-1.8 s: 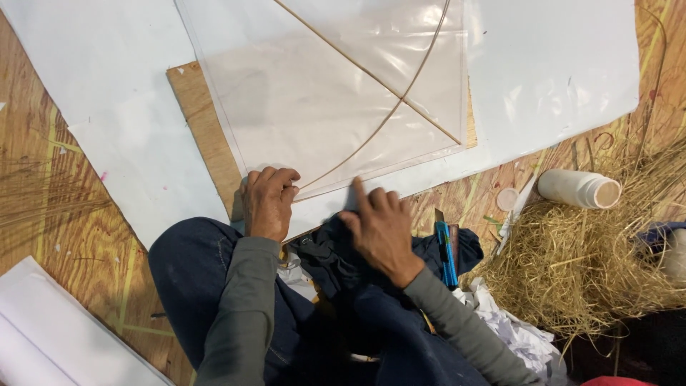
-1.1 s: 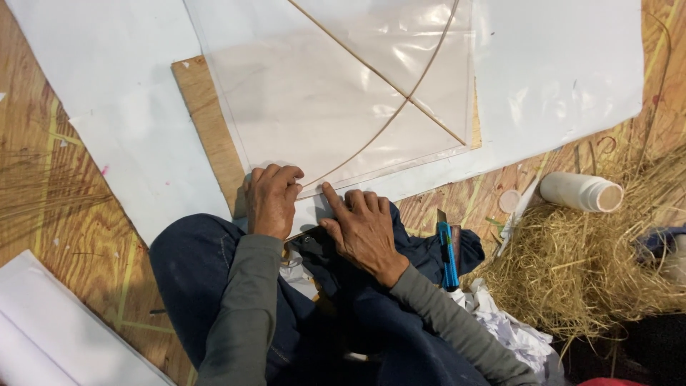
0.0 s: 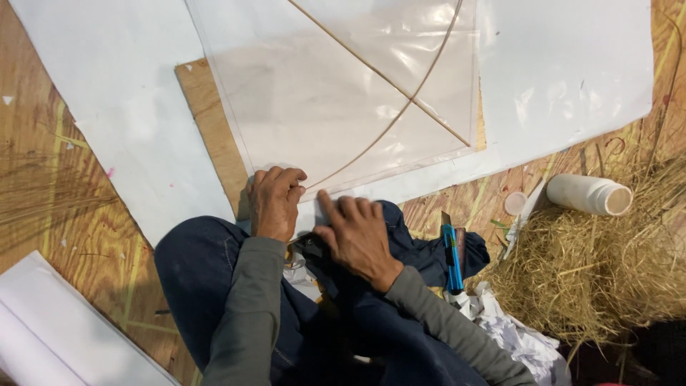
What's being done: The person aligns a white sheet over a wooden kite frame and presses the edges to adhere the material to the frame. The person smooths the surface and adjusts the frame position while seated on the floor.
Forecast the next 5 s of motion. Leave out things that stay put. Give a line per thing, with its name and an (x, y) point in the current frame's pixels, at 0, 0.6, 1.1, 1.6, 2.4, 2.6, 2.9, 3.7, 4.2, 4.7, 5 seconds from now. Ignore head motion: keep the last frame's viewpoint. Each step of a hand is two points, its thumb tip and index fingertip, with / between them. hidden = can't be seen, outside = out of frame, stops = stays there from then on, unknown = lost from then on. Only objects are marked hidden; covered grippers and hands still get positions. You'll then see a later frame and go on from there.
left hand: (309, 181)/(301, 184) (308, 183)/(298, 186) (308, 184)/(299, 187) (311, 185)/(305, 184) (278, 193)/(271, 128) (283, 204)/(275, 131) (284, 209)/(277, 131) (269, 182)/(257, 118) (270, 181)/(263, 120) stops
right hand: (316, 230)/(322, 192) (443, 181)/(449, 156) (451, 145)/(460, 121) (485, 146)/(508, 121) (579, 207)/(642, 181) (577, 204)/(624, 188) (577, 199)/(609, 198) (367, 213)/(363, 186) (322, 224)/(302, 202) (308, 229)/(292, 207) (298, 234)/(290, 215)

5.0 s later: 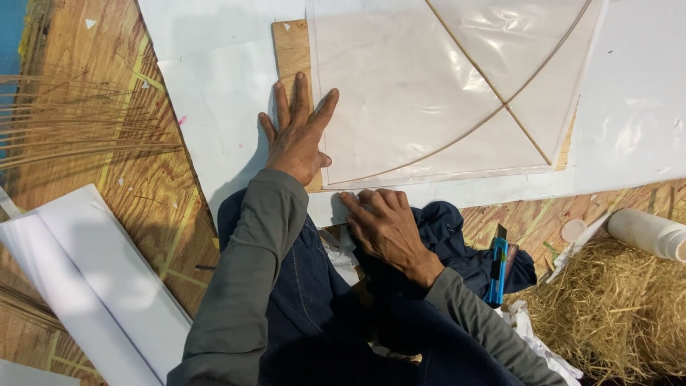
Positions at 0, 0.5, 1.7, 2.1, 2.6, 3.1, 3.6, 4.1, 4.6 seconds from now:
right hand: (350, 219)/(345, 198) (343, 217)/(336, 189) (323, 220)/(318, 191) (322, 226)/(319, 198) (355, 217)/(351, 188) (385, 212)/(382, 183) (388, 212)/(386, 180) (485, 198)/(492, 171) (362, 222)/(371, 185)

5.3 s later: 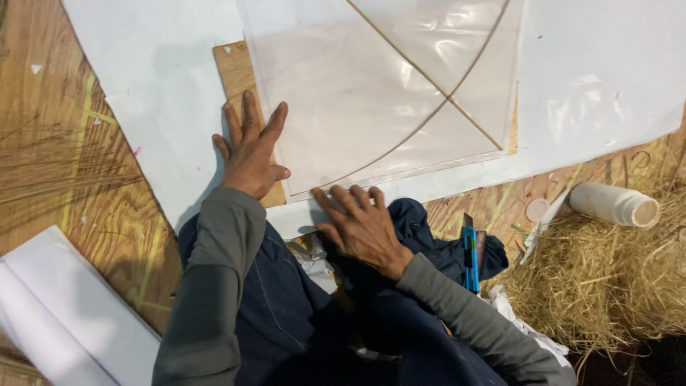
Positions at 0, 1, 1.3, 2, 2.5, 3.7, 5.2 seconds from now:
left hand: (288, 171)/(283, 108) (312, 179)/(304, 135) (335, 196)/(334, 169) (337, 181)/(328, 180) (338, 187)/(331, 179) (373, 179)/(369, 173) (398, 166)/(393, 146)
right hand: (317, 226)/(315, 192) (476, 194)/(485, 168) (453, 195)/(463, 172) (439, 196)/(452, 174) (394, 185)/(414, 156) (432, 166)/(444, 142) (502, 142)/(530, 120)

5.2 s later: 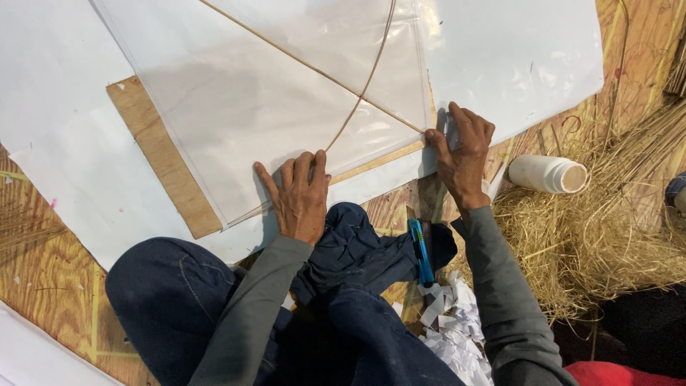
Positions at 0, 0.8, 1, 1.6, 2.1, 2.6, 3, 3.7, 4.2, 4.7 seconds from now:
left hand: (330, 173)/(320, 154) (324, 175)/(319, 156) (324, 179)/(321, 158) (324, 180)/(322, 159) (321, 195)/(311, 166) (290, 194)/(259, 177) (286, 193)/(263, 179) (303, 237)/(279, 213) (306, 234)/(259, 212) (272, 236)/(226, 223)
right hand: (429, 132)/(451, 106) (407, 110)/(419, 75) (381, 101)/(392, 61) (319, 141)/(325, 93) (409, 91)/(422, 51) (327, 216)/(315, 181) (318, 183)/(316, 146) (252, 159)/(254, 118) (253, 161)/(256, 120) (214, 181)/(215, 136)

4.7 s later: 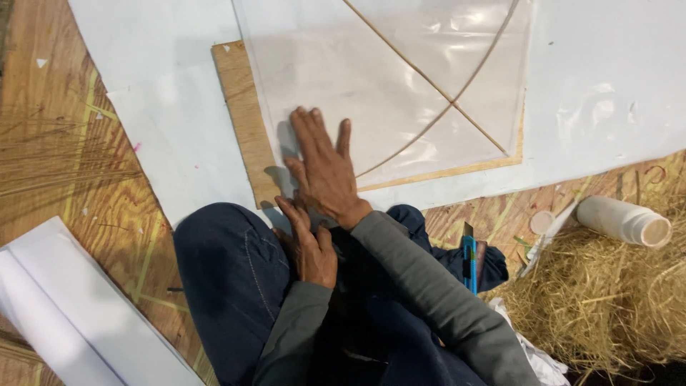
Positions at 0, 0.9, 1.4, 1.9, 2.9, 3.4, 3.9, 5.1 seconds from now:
translucent white kite with bamboo frame: (389, 72) (394, 59) (374, 68) stops
left hand: (322, 222)/(283, 200) (213, 258)/(180, 237) (211, 252)/(187, 227) (214, 247)/(195, 222) (212, 238)/(195, 216) (281, 233)/(264, 206) (377, 220)/(363, 175) (364, 226)/(342, 181)
right hand: (284, 156)/(294, 112) (235, 186)/(229, 142) (278, 165)/(278, 120) (335, 139)/(335, 98) (412, 126)/(412, 89) (432, 110)/(448, 71) (403, 154)/(470, 119) (480, 85)/(499, 55)

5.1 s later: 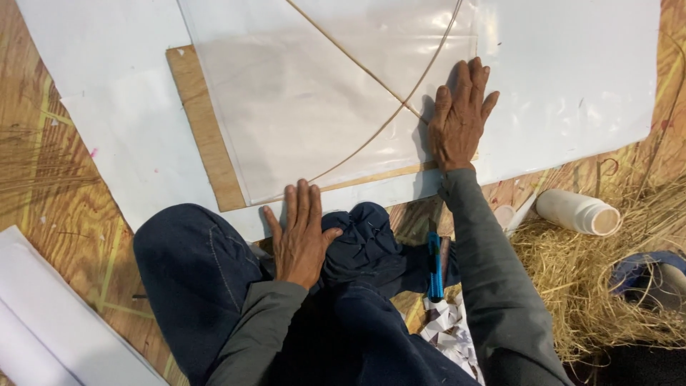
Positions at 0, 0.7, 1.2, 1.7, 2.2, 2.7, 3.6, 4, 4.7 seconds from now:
translucent white kite with bamboo frame: (340, 75) (344, 76) (345, 72) (326, 73) (328, 78) (331, 68) (326, 80) stops
left hand: (341, 231)/(316, 189) (315, 222)/(279, 191) (174, 246)/(127, 227) (170, 243)/(146, 222) (170, 237)/(158, 215) (173, 229)/(167, 211) (181, 221)/(176, 211) (193, 221)/(186, 211) (197, 222)/(188, 211)
right hand: (445, 90)/(463, 61) (438, 96)/(465, 67) (197, 195)/(182, 157) (226, 171)/(219, 129) (232, 181)/(227, 134) (308, 142)/(317, 100) (468, 117)/(480, 85) (450, 138)/(476, 113) (434, 150)/(461, 131)

